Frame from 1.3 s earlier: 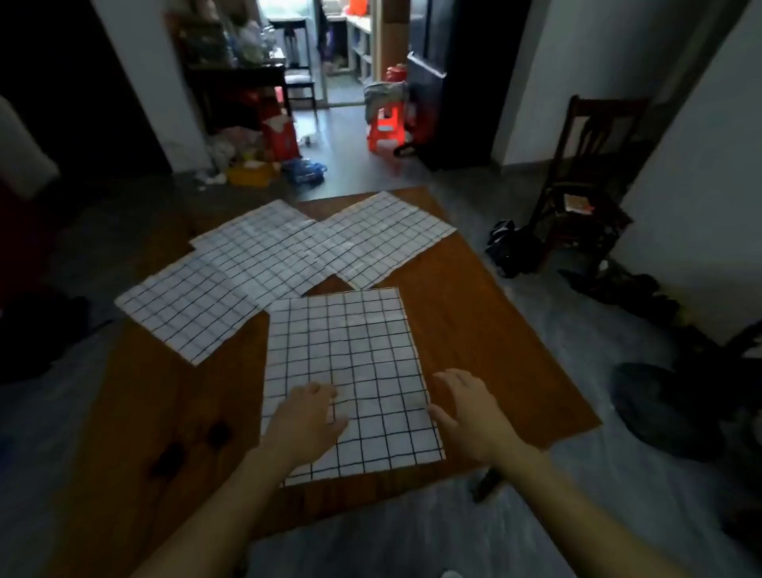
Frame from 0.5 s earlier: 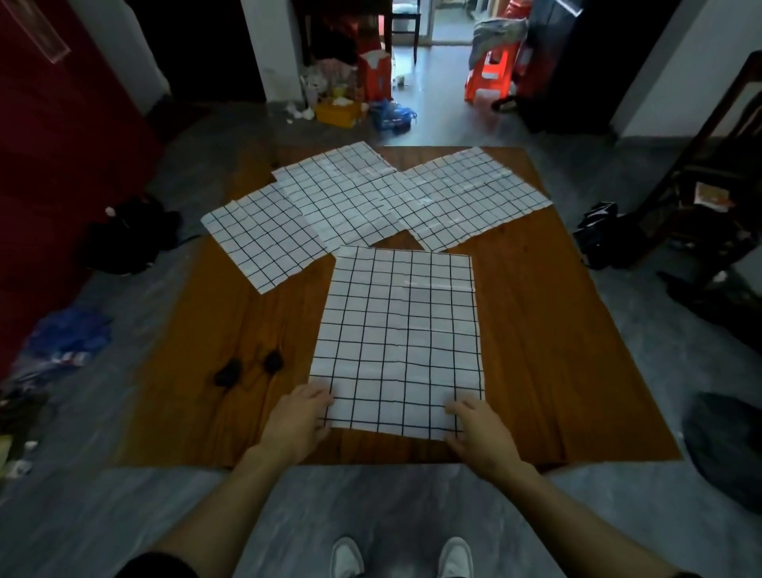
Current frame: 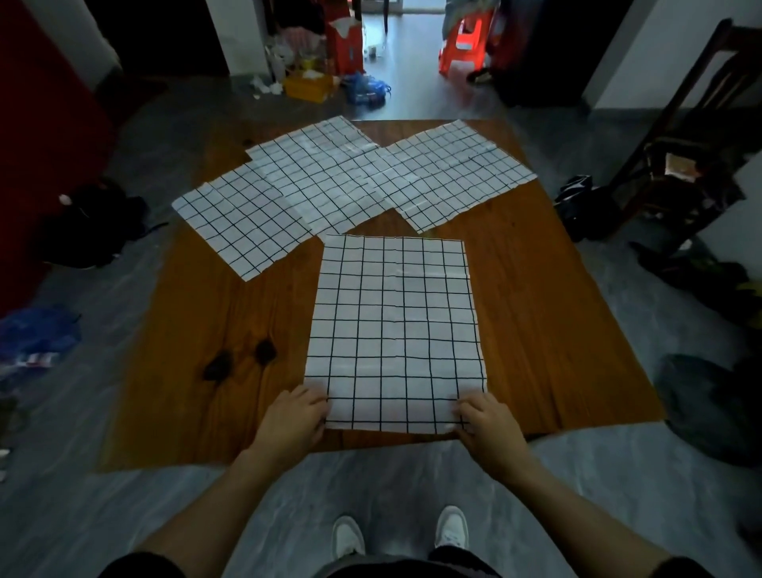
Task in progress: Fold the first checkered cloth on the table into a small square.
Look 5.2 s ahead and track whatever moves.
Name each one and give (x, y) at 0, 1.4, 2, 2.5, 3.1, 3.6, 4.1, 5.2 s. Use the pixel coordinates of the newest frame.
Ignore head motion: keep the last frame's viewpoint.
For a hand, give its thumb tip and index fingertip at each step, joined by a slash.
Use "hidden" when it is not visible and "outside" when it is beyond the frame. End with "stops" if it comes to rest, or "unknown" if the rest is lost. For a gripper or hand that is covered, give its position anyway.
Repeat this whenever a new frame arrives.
white checkered cloth: (394, 328) (399, 374) (394, 382) (390, 354) stops
left hand: (321, 435)/(327, 424) (300, 480)/(307, 485) (292, 395)/(295, 394) (295, 303)/(297, 301) (312, 285)/(318, 277) (330, 311)/(338, 286) (363, 384)/(364, 349) (339, 403)/(345, 370)
right hand: (454, 435)/(452, 417) (509, 466)/(503, 464) (497, 380)/(490, 373) (474, 312)/(471, 306) (468, 300)/(462, 292) (444, 328)/(442, 306) (395, 396)/(395, 362) (436, 409)/(442, 376)

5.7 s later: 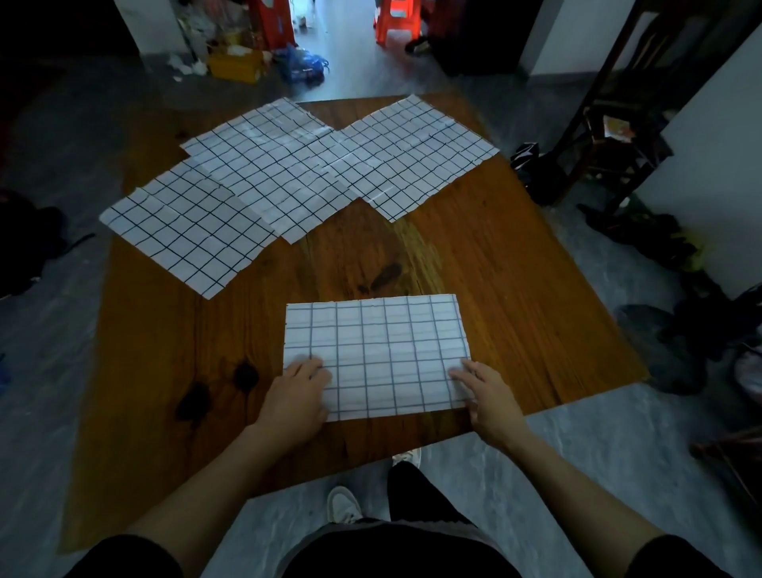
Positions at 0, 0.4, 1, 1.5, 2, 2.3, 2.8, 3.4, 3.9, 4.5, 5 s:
white checkered cloth: (375, 356) (378, 358) (389, 359) (408, 363) (380, 391) (368, 411) (368, 432) (388, 466) (380, 374) (350, 309) (347, 338)
left hand: (328, 403)/(333, 368) (398, 404)/(401, 381) (439, 427)/(438, 411) (457, 423)/(458, 408) (424, 460)/(420, 452) (394, 489)/(395, 480) (330, 458)/(331, 448) (264, 443)/(274, 455) (276, 308)/(275, 318) (289, 276)/(293, 271) (294, 358)/(301, 346)
right hand: (466, 403)/(452, 369) (478, 415)/(463, 380) (485, 409)/(481, 403) (493, 410)/(492, 406) (455, 433)/(445, 425) (427, 456)/(421, 449) (441, 415)/(440, 420) (479, 359)/(471, 347) (399, 259)/(396, 256) (381, 254)/(379, 255) (391, 339)/(384, 331)

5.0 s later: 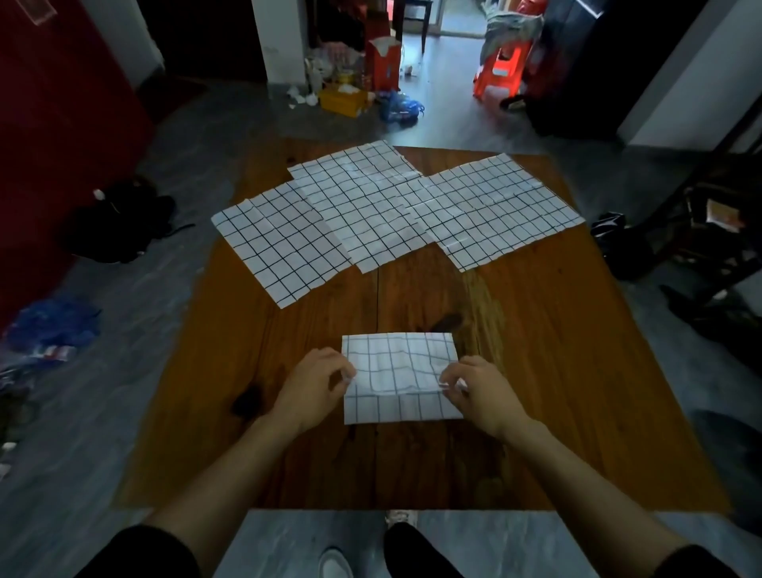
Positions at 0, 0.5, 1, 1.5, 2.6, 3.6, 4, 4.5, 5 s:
white checkered cloth: (401, 378) (400, 377) (400, 376) (403, 374) (402, 375) (378, 345) (368, 375) (357, 338) (341, 417)
left hand: (348, 384)/(358, 375) (363, 389)/(367, 364) (388, 366)/(383, 326) (374, 353)/(371, 322) (368, 339)/(371, 332) (367, 336)/(364, 322) (329, 363)/(329, 362) (311, 330)/(314, 327) (299, 463)/(307, 457)
right hand: (444, 389)/(439, 380) (426, 385)/(424, 362) (393, 370)/(391, 330) (427, 346)/(424, 323) (413, 327)/(411, 334) (393, 313)/(391, 312) (413, 348)/(411, 346) (411, 331)/(405, 326) (393, 449)/(383, 439)

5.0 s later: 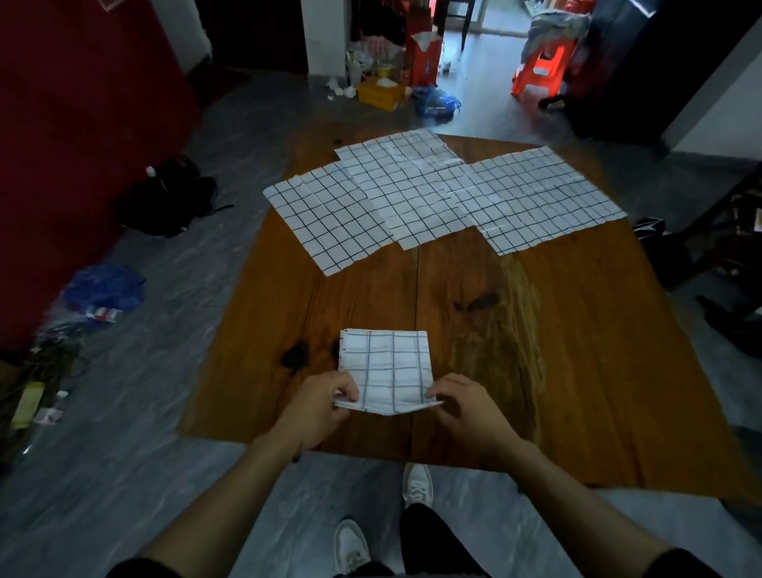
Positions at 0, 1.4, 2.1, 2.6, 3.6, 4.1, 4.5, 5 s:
white checkered cloth: (386, 372) (377, 363) (378, 361) (377, 359) (378, 364) (379, 362) (378, 361) (380, 355)
left hand: (345, 410)/(355, 402) (347, 349)/(337, 319) (357, 387)/(361, 377) (378, 375)/(383, 363) (348, 376)/(359, 370) (352, 383)/(367, 363) (353, 379)/(366, 360) (353, 368)/(353, 367)
right hand: (433, 405)/(423, 396) (423, 381)/(427, 376) (412, 391)/(406, 374) (392, 388)/(383, 371) (410, 381)/(403, 364) (400, 392)/(396, 373) (399, 401)/(397, 372) (405, 376)/(399, 372)

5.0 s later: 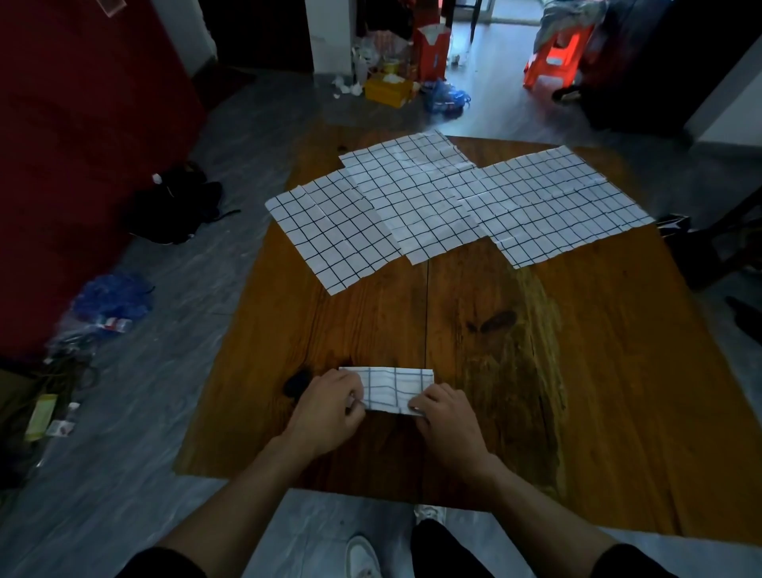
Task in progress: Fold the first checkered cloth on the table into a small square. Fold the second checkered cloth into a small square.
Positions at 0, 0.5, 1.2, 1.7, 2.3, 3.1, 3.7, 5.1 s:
white checkered cloth: (387, 390) (383, 401) (344, 449) (319, 495) (228, 416) (241, 406) stops
left hand: (358, 404)/(358, 403) (344, 395)/(349, 399) (302, 432)/(305, 442) (283, 474)/(274, 469) (197, 420)/(203, 395) (215, 386)/(215, 371) (182, 352)/(185, 350) (233, 135)/(236, 123)
right hand: (414, 410)/(409, 405) (406, 390)/(402, 395) (377, 445)/(383, 449) (326, 453)/(327, 462) (255, 388)/(247, 396) (265, 396)/(271, 373) (247, 357)/(264, 339) (273, 149)/(296, 140)

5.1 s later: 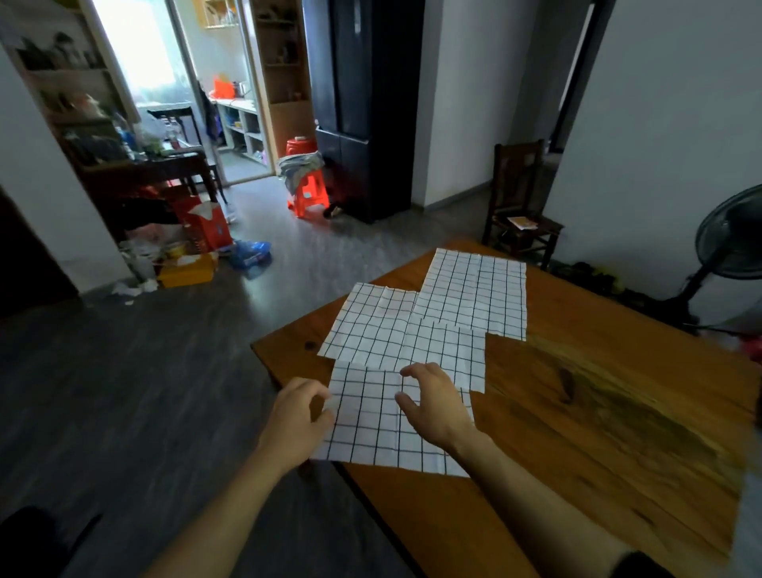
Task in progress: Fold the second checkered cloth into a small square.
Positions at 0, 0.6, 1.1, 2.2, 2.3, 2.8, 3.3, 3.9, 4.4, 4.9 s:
white checkered cloth: (407, 337) (407, 337) (407, 337) (407, 337) (407, 337) (407, 337) (401, 331) (388, 318) (354, 323) (315, 330)
left hand: (333, 411)/(334, 396) (225, 338)/(226, 328) (253, 299)/(255, 293) (317, 265)/(326, 263) (319, 269)/(329, 267) (345, 287)/(364, 291) (359, 279)/(359, 276) (356, 255)/(358, 252) (331, 257)/(330, 254) (304, 262)/(300, 253)
right hand: (397, 391)/(401, 367) (275, 340)/(289, 324) (297, 311)/(312, 302) (322, 313)/(339, 313) (322, 320)/(339, 319) (330, 324)/(345, 326) (333, 313)/(354, 319) (319, 308)/(318, 308) (275, 313)/(275, 310) (239, 316)/(240, 315)

